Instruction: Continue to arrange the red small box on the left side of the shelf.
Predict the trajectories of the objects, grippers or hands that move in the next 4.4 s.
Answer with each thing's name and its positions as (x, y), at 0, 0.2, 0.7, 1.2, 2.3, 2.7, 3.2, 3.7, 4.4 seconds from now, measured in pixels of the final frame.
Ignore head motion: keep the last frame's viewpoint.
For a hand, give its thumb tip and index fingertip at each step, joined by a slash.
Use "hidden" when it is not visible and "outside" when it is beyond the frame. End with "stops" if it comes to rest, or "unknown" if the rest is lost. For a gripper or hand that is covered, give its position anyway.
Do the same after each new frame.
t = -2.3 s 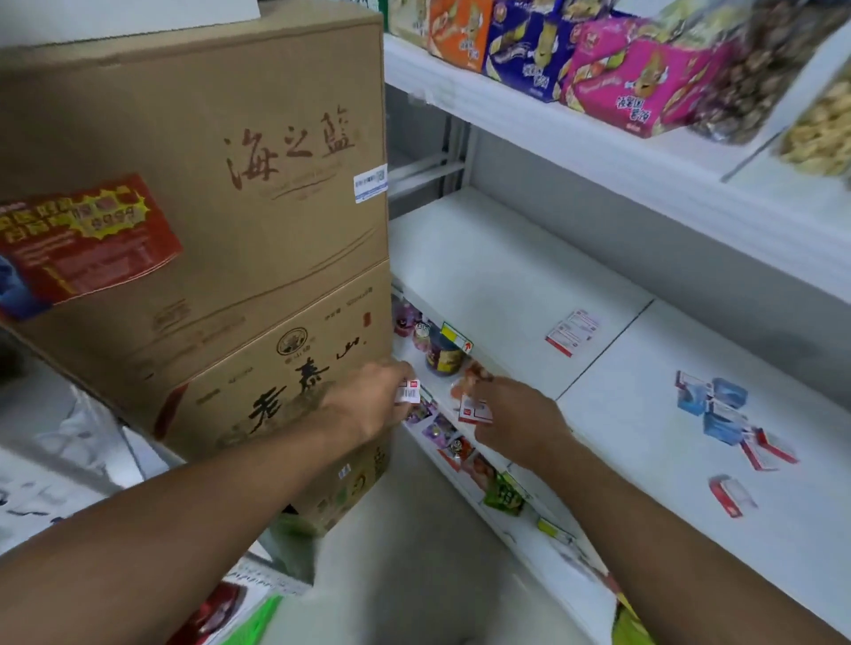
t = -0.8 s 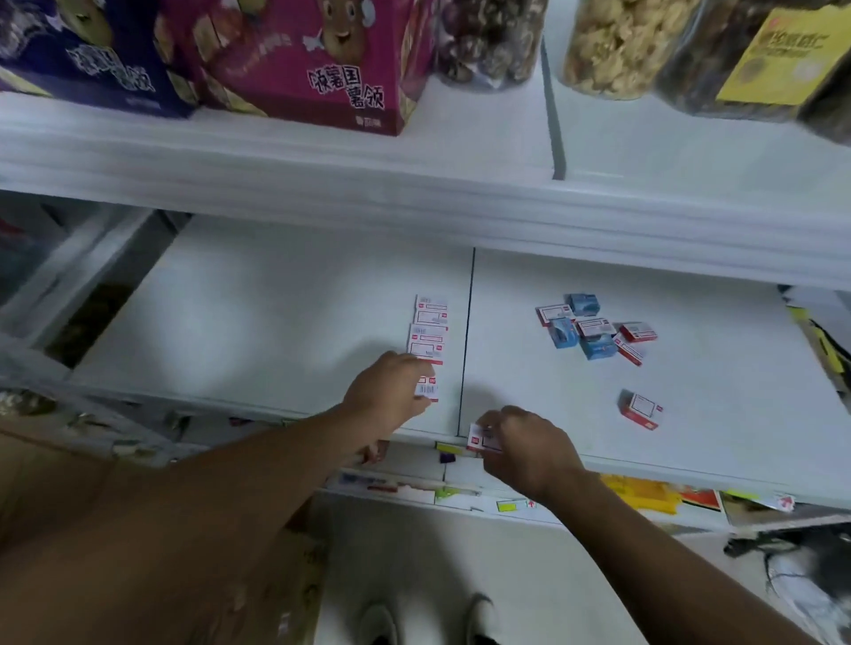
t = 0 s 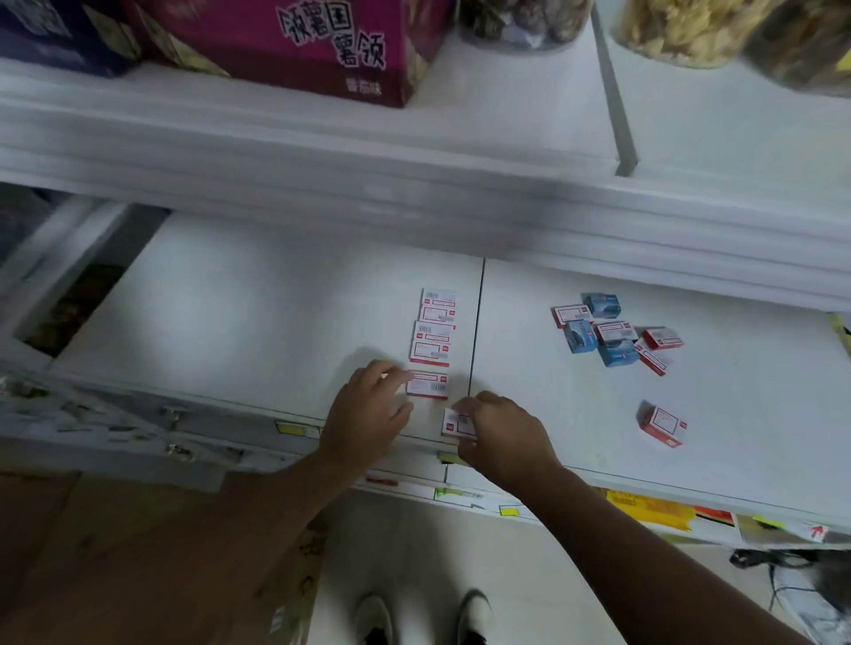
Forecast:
small red and white box: (427, 384) (425, 383) (425, 383) (425, 383) (430, 342) stops
small red and white box: (459, 423) (433, 419) (421, 416) (425, 414) (429, 359) stops
left hand: (414, 402)/(409, 373) (388, 413)/(386, 396) (380, 447)/(390, 432) (393, 402)/(397, 393) (402, 343)/(405, 340) (405, 360)/(391, 338) (440, 390)/(409, 352) (489, 449)/(446, 392) outside/(670, 626)
right hand: (458, 438)/(453, 405) (435, 432)/(431, 400) (425, 427)/(431, 416) (460, 400)/(443, 390) (445, 352)/(441, 342) (460, 366)/(470, 340) (488, 400)/(492, 359) (534, 451)/(539, 393) outside

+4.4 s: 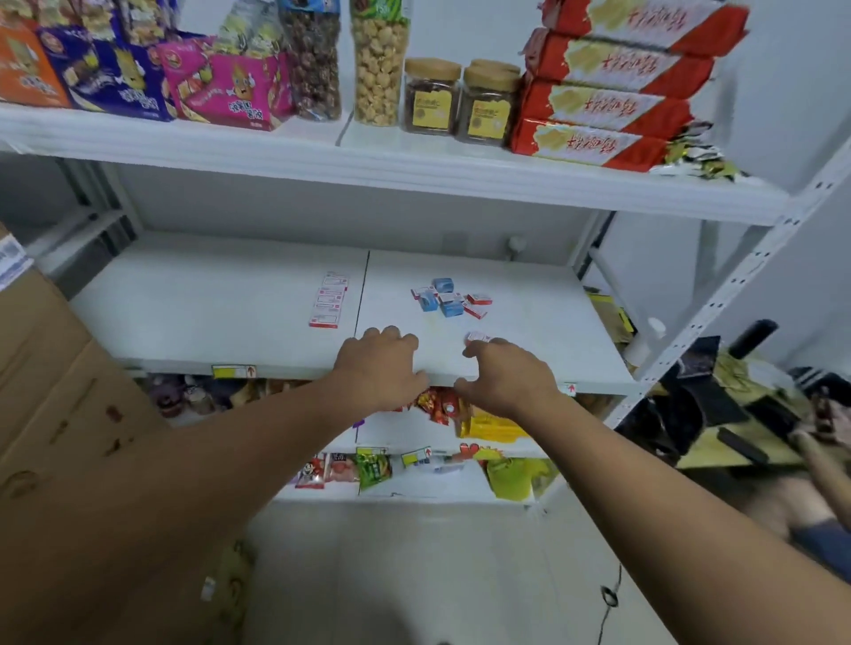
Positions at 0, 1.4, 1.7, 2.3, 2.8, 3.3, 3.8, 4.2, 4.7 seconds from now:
small red and white box: (475, 311) (475, 311) (475, 311) (475, 311) (475, 311) (475, 311) (471, 308) (512, 318) (524, 330)
left hand: (426, 369)/(412, 342) (529, 372)/(512, 341) (514, 342)/(499, 319) (509, 324)/(494, 307) (492, 330)/(475, 316) (477, 325)/(464, 314) (457, 335)/(448, 326) (490, 304)/(485, 292) (481, 299)/(479, 292)
right hand: (449, 379)/(463, 348) (571, 375)/(567, 341) (560, 349)/(557, 321) (554, 326)/(549, 306) (531, 322)/(520, 306) (485, 314)/(482, 298) (481, 314)/(475, 298) (526, 323)/(517, 313) (543, 332)/(526, 319)

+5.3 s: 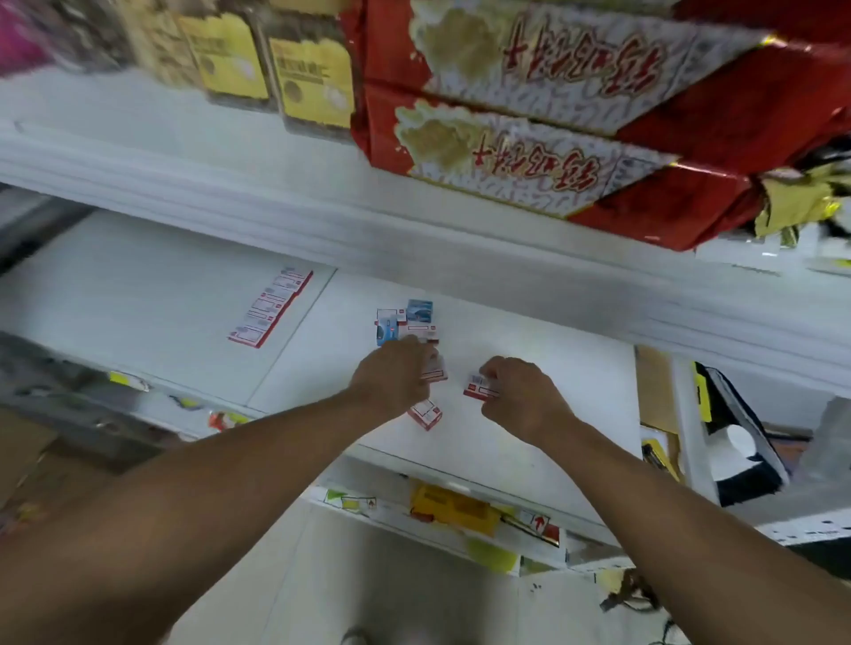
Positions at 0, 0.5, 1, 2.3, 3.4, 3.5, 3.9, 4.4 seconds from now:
small red and white box: (432, 368) (345, 376) (221, 472) outside outside outside (82, 392) (176, 356)
small red and white box: (480, 387) (409, 383) (313, 412) outside (60, 426) (81, 413) (163, 407) (244, 388)
left hand: (425, 383)/(433, 351) (337, 394)/(344, 355) (214, 502)/(212, 457) outside outside outside (73, 405)/(93, 368) (165, 371)/(186, 340)
right hand: (489, 403)/(483, 374) (413, 405)/(405, 370) (322, 433)/(300, 401) outside (61, 441)/(46, 415) (73, 431)/(70, 416) (160, 431)/(156, 397) (246, 402)/(239, 379)

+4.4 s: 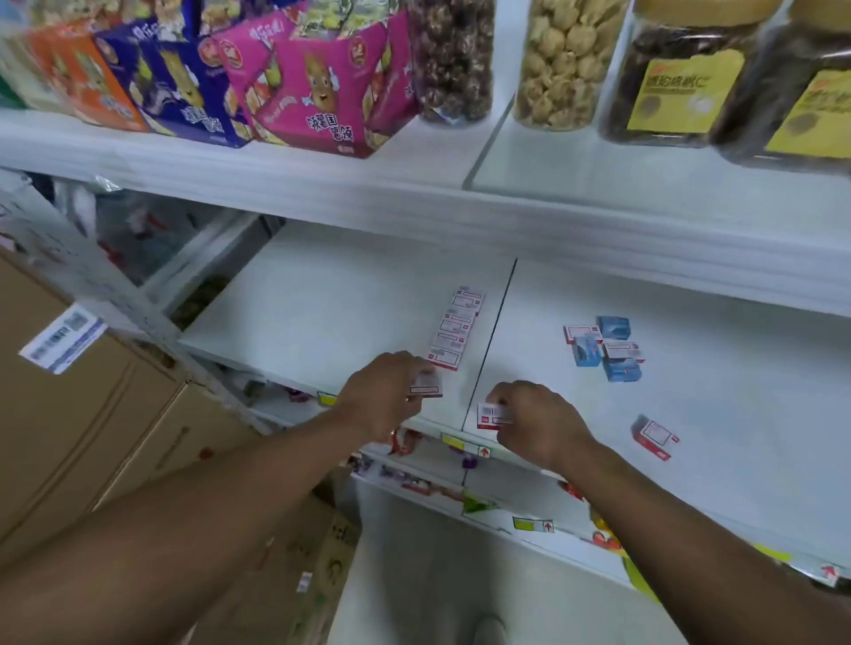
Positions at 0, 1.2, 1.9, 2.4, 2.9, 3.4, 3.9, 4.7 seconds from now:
small red and white box: (425, 384) (431, 378) (431, 376) (431, 376) (434, 370) (444, 357) (442, 363) (442, 363)
small red and white box: (493, 416) (457, 409) (425, 403) (423, 398) (428, 384) (441, 373) stops
left hand: (418, 399)/(430, 368) (410, 386)/(416, 373) (385, 414)/(393, 405) (405, 383)/(406, 374) (406, 372)/(410, 363) (420, 354)/(423, 348) (399, 349)/(401, 335) (410, 350)/(406, 325)
right hand: (505, 432)/(489, 408) (457, 423)/(453, 398) (435, 420)/(432, 395) (442, 394)/(445, 378) (445, 364)/(462, 357) (455, 352)/(454, 343) (465, 335)/(459, 336) (451, 362)/(461, 331)

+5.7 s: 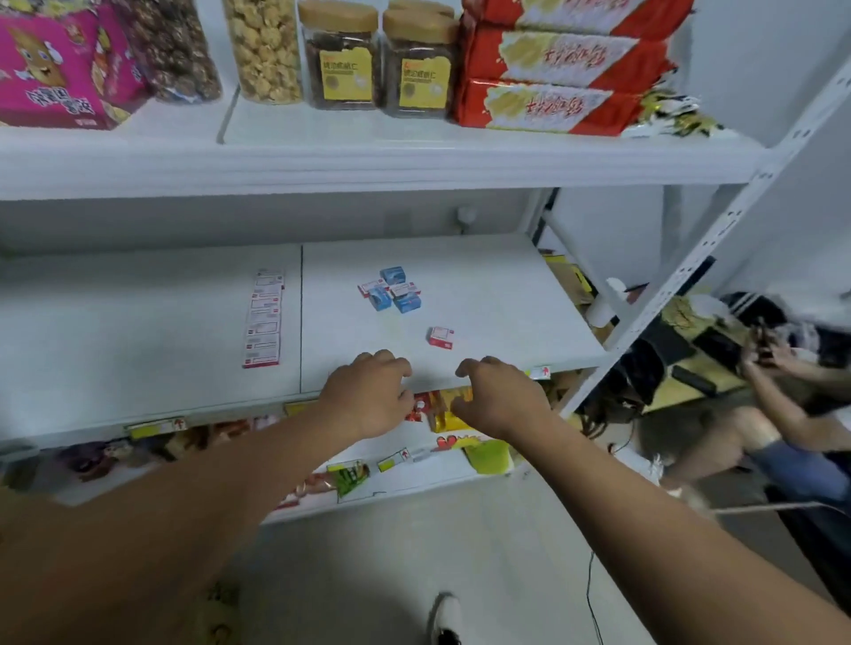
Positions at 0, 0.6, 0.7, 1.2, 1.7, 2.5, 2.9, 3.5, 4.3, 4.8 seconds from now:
small red and white box: (372, 286) (372, 286) (372, 286) (372, 286) (372, 286) (372, 286) (372, 286) (372, 286) (374, 286) (369, 314)
small red and white box: (404, 289) (404, 289) (404, 289) (404, 289) (404, 289) (404, 289) (404, 289) (403, 292) (427, 300) (418, 294)
left hand: (411, 386)/(411, 366) (483, 374)/(467, 352) (489, 376)/(471, 353) (469, 375)/(449, 353) (428, 352)/(415, 338) (428, 317)/(413, 302) (416, 320)/(399, 305) (367, 325)/(359, 315) (371, 294)/(366, 287) (374, 325)/(362, 316)
right hand: (450, 398)/(457, 368) (551, 395)/(549, 361) (560, 395)/(555, 360) (524, 373)/(512, 334) (476, 351)/(467, 321) (462, 317)/(450, 295) (441, 295)/(430, 278) (415, 297)/(404, 285) (428, 304)/(430, 298) (423, 296)/(423, 288)

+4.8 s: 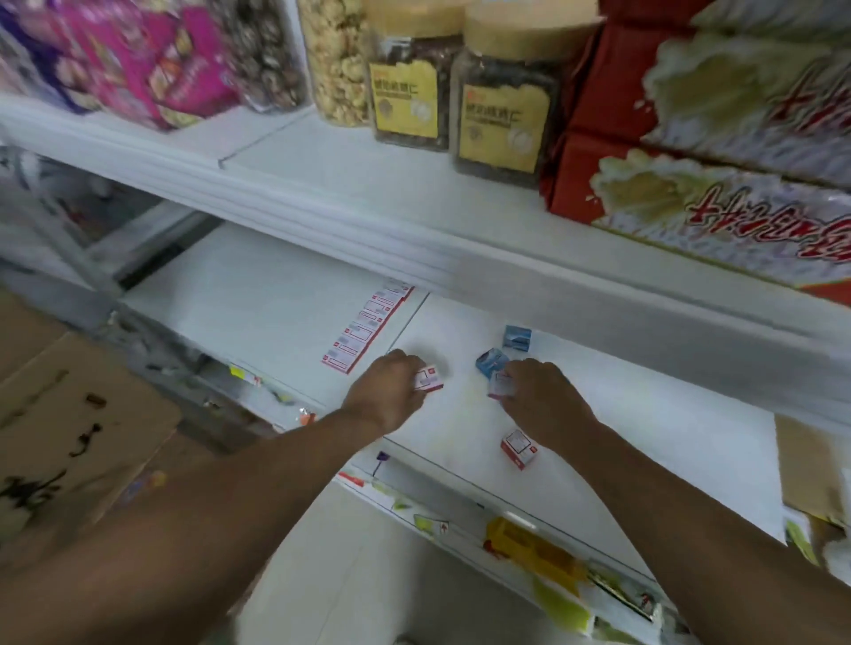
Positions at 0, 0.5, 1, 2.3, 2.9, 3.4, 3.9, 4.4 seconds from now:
small red and white box: (428, 379) (325, 504) (109, 636) (2, 577) (193, 414) (284, 372) (317, 369) (326, 375)
small red and white box: (501, 384) (392, 470) (218, 547) (120, 497) (284, 408) (341, 400) (334, 420) (333, 419)
left hand: (425, 395)/(422, 376) (326, 530)/(320, 488) outside/(105, 601) outside/(3, 542) (187, 430)/(199, 401) (277, 384)/(291, 357) (311, 373)/(327, 351) (316, 383)/(325, 368)
right hand: (501, 393)/(510, 381) (401, 486)/(397, 469) (218, 569)/(213, 539) (112, 515)/(115, 485) (279, 418)/(282, 402) (338, 408)/(346, 397) (328, 421)/(339, 411) (327, 423)/(338, 411)

